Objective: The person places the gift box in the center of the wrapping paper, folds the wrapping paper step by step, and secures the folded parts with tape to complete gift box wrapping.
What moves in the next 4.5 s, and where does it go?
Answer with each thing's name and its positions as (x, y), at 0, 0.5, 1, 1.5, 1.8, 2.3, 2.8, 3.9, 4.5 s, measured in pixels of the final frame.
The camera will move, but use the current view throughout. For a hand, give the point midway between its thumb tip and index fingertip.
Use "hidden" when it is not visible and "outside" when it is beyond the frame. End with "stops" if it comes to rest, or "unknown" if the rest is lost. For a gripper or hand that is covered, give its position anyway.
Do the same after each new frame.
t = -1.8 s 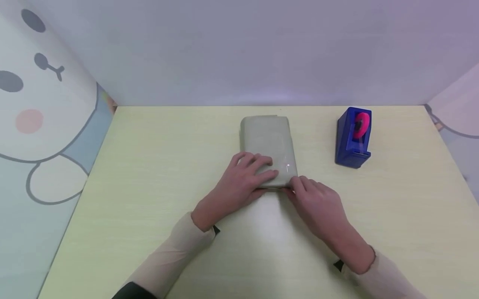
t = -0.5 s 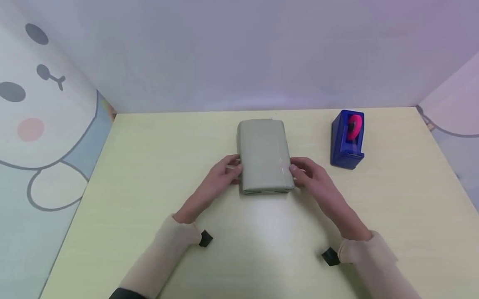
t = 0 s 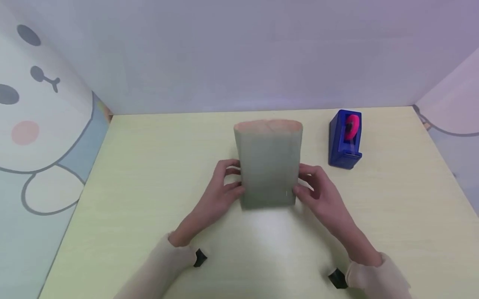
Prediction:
gift box in grey-green wrapping paper: (269, 164) (271, 180) (269, 179) (269, 177) stops
left hand: (241, 176) (243, 187) (247, 165) (245, 161) (243, 157) (238, 153) (276, 194) (276, 188) (277, 187)
right hand: (297, 182) (296, 192) (291, 162) (288, 161) (291, 163) (294, 163) (295, 162) unknown

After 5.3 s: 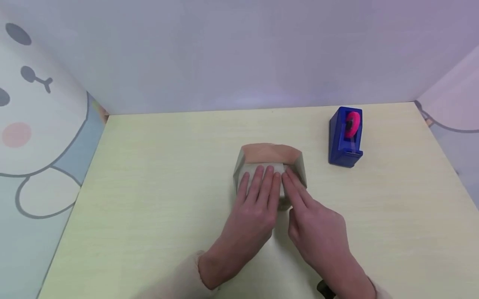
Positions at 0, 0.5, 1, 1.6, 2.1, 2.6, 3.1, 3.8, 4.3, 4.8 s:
left hand: (275, 190) (281, 191) (281, 190) (281, 191) (281, 192) (277, 190) (274, 191) (280, 198) (283, 195) (281, 193)
right hand: (292, 194) (322, 163) (303, 184) (303, 193) (311, 168) (312, 179) (304, 193) (313, 201) (307, 206) (309, 205)

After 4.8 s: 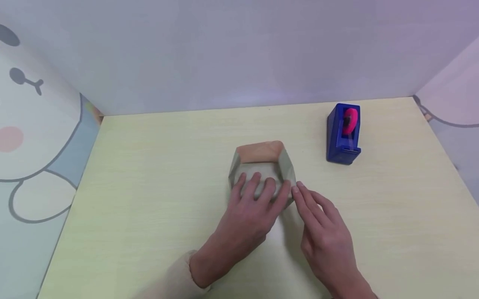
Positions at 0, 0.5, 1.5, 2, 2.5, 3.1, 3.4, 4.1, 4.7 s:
right hand: (306, 205) (307, 201) (301, 168) (293, 167) (293, 168) (290, 167) (287, 168) (278, 168) (287, 167)

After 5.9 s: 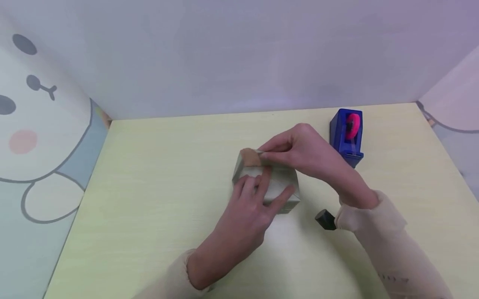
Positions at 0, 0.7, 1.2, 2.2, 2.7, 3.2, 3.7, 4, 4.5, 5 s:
left hand: (278, 201) (278, 201) (277, 200) (275, 198) (269, 200) (265, 197) (240, 198) (230, 191) (243, 195) (251, 198)
right hand: (261, 159) (260, 159) (262, 140) (294, 179) (290, 187) (284, 189) (270, 196) stops

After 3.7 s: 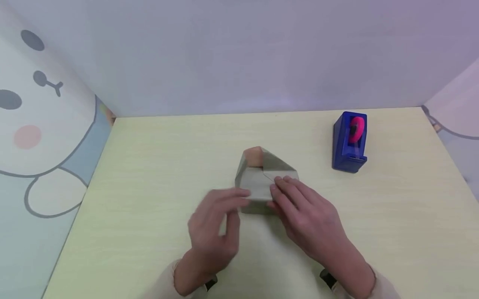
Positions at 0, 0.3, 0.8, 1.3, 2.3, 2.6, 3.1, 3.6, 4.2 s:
left hand: (242, 198) (232, 191) (245, 196) (253, 199) (246, 190) (245, 186) (244, 171) (253, 172) (262, 175)

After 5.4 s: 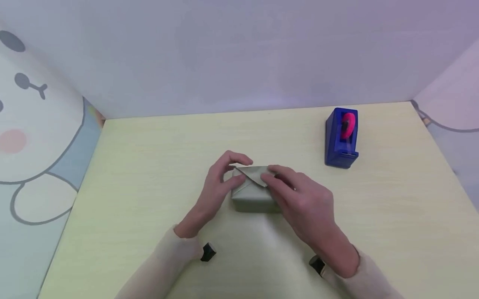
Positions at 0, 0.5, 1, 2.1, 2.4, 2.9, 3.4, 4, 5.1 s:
left hand: (249, 171) (246, 180) (251, 191) (257, 203) stops
right hand: (267, 182) (265, 191) (262, 195) (270, 200) (300, 180) (355, 146) (354, 145) (353, 156) (347, 176)

